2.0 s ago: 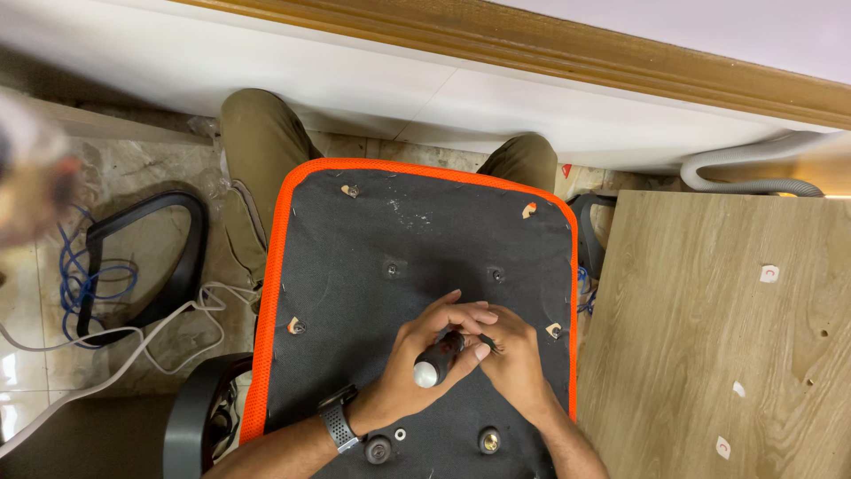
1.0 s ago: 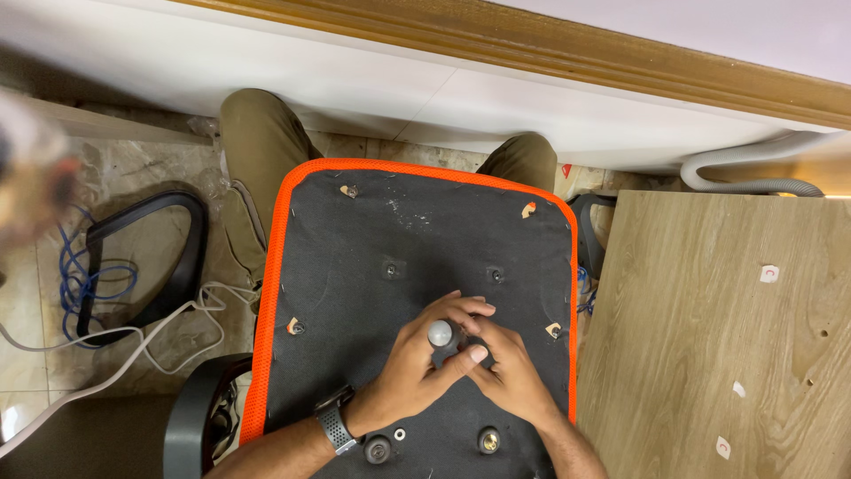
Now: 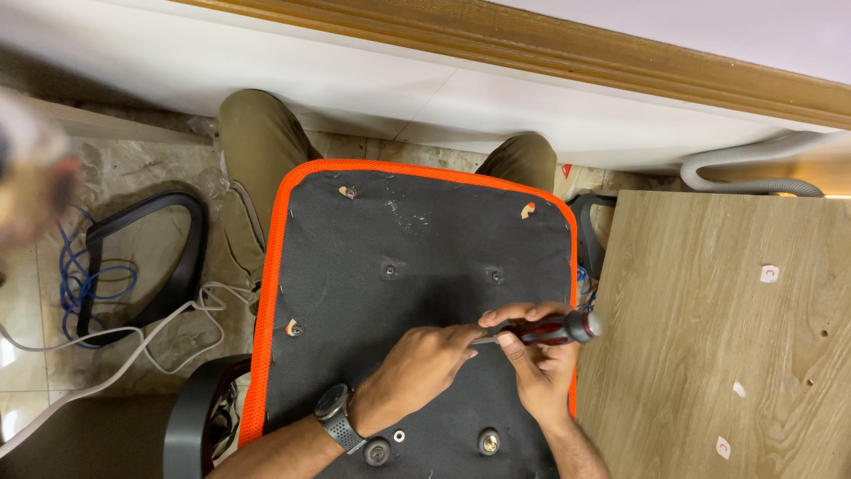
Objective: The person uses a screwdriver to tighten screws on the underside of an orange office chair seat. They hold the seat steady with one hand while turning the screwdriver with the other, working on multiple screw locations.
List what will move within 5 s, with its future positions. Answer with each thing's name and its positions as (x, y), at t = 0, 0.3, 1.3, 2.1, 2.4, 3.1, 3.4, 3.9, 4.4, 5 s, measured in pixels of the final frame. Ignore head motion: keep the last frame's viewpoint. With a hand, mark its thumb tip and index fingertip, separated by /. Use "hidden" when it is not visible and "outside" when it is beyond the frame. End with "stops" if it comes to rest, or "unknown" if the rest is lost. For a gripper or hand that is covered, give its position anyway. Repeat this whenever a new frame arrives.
black and red screwdriver: (528, 333) (513, 337) (513, 330) (522, 333) (520, 313) (522, 340) (516, 336) (522, 340) (527, 330) (514, 336)
left hand: (476, 354)/(476, 333) (454, 345)/(471, 330) (451, 338)/(467, 324) (460, 325)/(466, 298) (461, 322)/(464, 293) (461, 332)/(470, 308) (453, 326)/(466, 298) stops
right hand: (505, 332)/(528, 314) (498, 358)/(519, 309) (512, 349)/(520, 305) (501, 339)/(527, 307) (513, 336)/(533, 294) (492, 351)/(530, 330) (494, 345)/(514, 308) (486, 349)/(519, 323) (506, 351)/(531, 305) (491, 348)/(513, 311)

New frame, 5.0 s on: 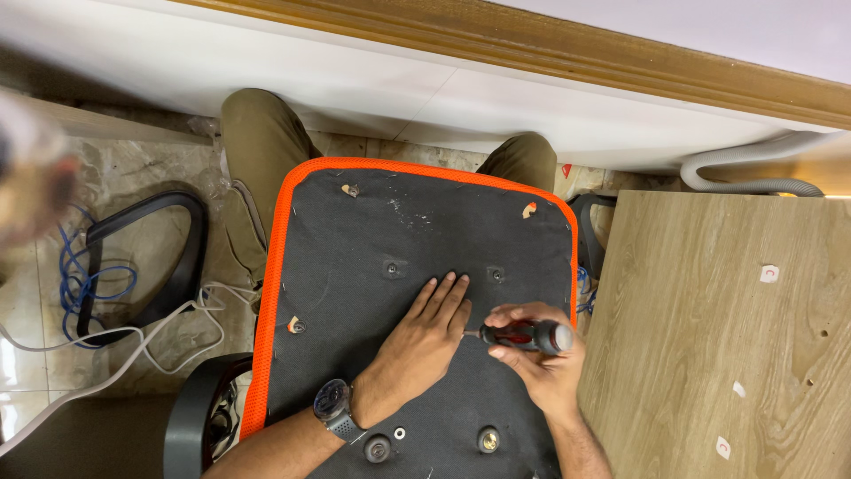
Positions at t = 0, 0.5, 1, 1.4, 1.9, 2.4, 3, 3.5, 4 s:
black and red screwdriver: (513, 335) (525, 342) (522, 323) (522, 329) (508, 330) (522, 335) (515, 333) (519, 314) (515, 318)
right hand: (490, 348)/(513, 310) (486, 358)/(520, 312) (500, 348)/(524, 308) (501, 349)/(526, 310) (493, 344)/(509, 305) (485, 343)/(509, 317) (485, 362)/(504, 314) (500, 349)/(526, 300) (504, 337)/(518, 298)

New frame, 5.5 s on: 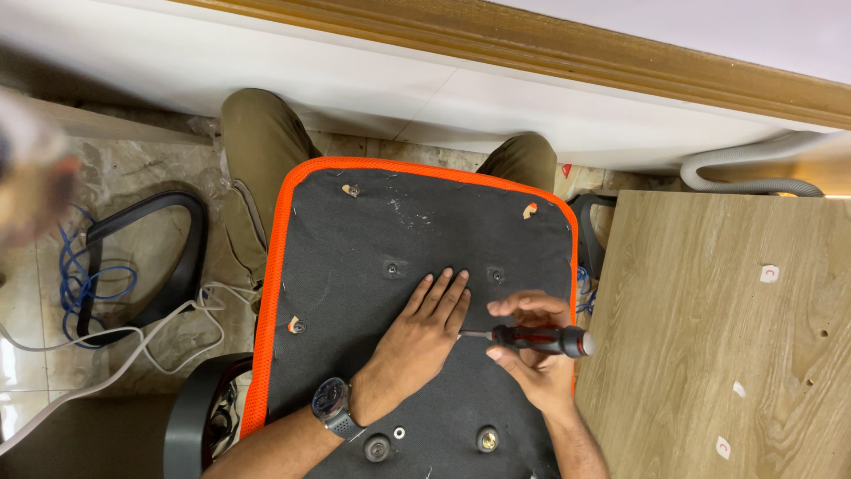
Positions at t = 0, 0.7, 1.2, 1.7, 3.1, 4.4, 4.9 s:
black and red screwdriver: (525, 338) (515, 342) (524, 332) (525, 339) (524, 323) (520, 321) (521, 332)

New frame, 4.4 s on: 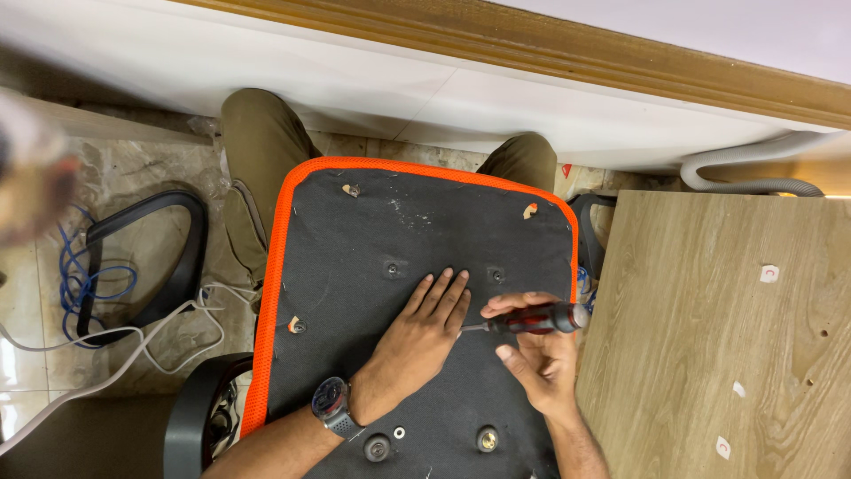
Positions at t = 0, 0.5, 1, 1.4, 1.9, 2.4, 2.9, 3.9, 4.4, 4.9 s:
black and red screwdriver: (520, 321) (521, 331) (520, 322) (523, 329) (513, 347) (519, 345) (516, 341) (523, 343) (520, 344) (506, 355)
left hand: (455, 326)/(463, 294) (453, 326)/(462, 296) (459, 327)/(463, 294) (476, 341)/(465, 326) (459, 340)/(467, 335) (465, 336)/(457, 334) (471, 346)/(472, 329) (468, 335)/(459, 333) (455, 329)/(459, 329) (450, 346)/(473, 329)
right hand: (500, 352)/(525, 308) (500, 350)/(520, 307) (498, 354)/(521, 304) (490, 349)/(525, 308) (495, 360)/(522, 327) (494, 353)/(519, 325) (490, 348)/(499, 321) (496, 347)/(518, 325) (490, 354)/(512, 324) (485, 363)/(493, 339)

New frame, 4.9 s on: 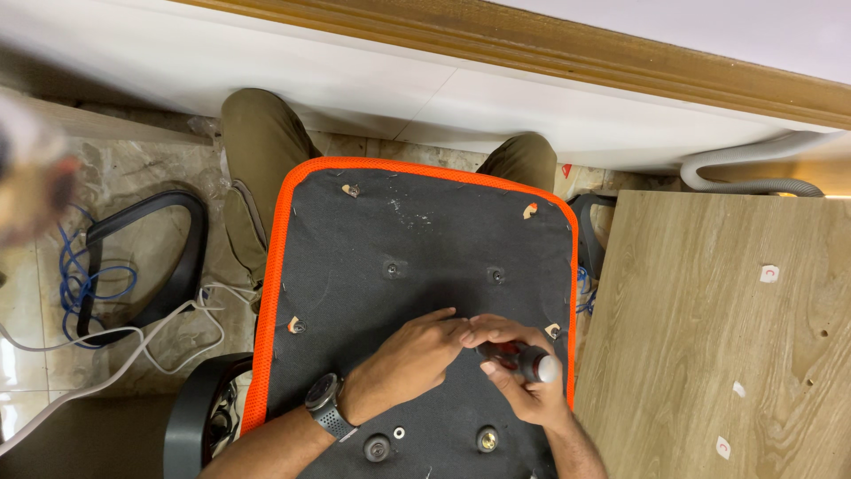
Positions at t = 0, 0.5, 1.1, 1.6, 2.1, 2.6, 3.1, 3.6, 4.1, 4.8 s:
black and red screwdriver: (505, 355) (522, 347) (523, 347) (528, 356) (517, 343) (520, 350) (523, 352) (524, 350) (511, 342) (523, 326)
left hand: (450, 347)/(472, 329) (454, 339)/(467, 332) (447, 344)/(465, 331) (457, 345)/(471, 336) (456, 339)/(461, 334) (456, 339)/(458, 337) (452, 341)/(454, 340) (451, 338)/(458, 338) (466, 344)/(465, 317) (460, 336)/(466, 300)
right hand: (484, 364)/(493, 339) (496, 353)/(517, 331) (492, 349)/(513, 330) (502, 355)/(523, 340) (494, 355)/(513, 326) (488, 352)/(507, 335) (493, 354)/(512, 336) (495, 352)/(517, 335) (487, 353)/(506, 317) (497, 332)/(520, 306)

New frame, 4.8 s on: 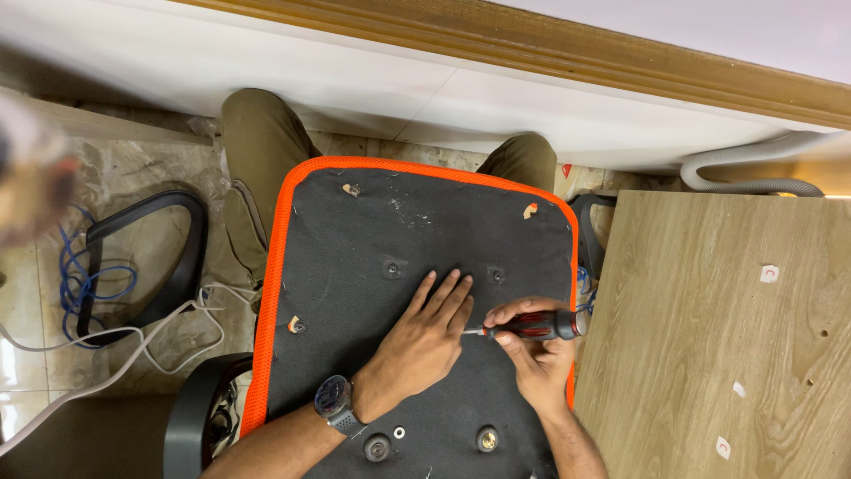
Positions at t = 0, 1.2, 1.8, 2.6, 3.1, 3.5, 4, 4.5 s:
left hand: (460, 337)/(465, 300) (445, 321)/(459, 294) (443, 319)/(457, 292) (465, 329)/(465, 290) (461, 325)/(464, 291) (447, 318)/(463, 293) (445, 320)/(462, 293) (453, 323)/(455, 313)
right hand: (497, 332)/(520, 306) (497, 343)/(516, 310) (505, 335)/(531, 306) (498, 353)/(531, 305) (497, 349)/(522, 312) (497, 347)/(526, 307) (499, 344)/(522, 308) (503, 336)/(522, 303)

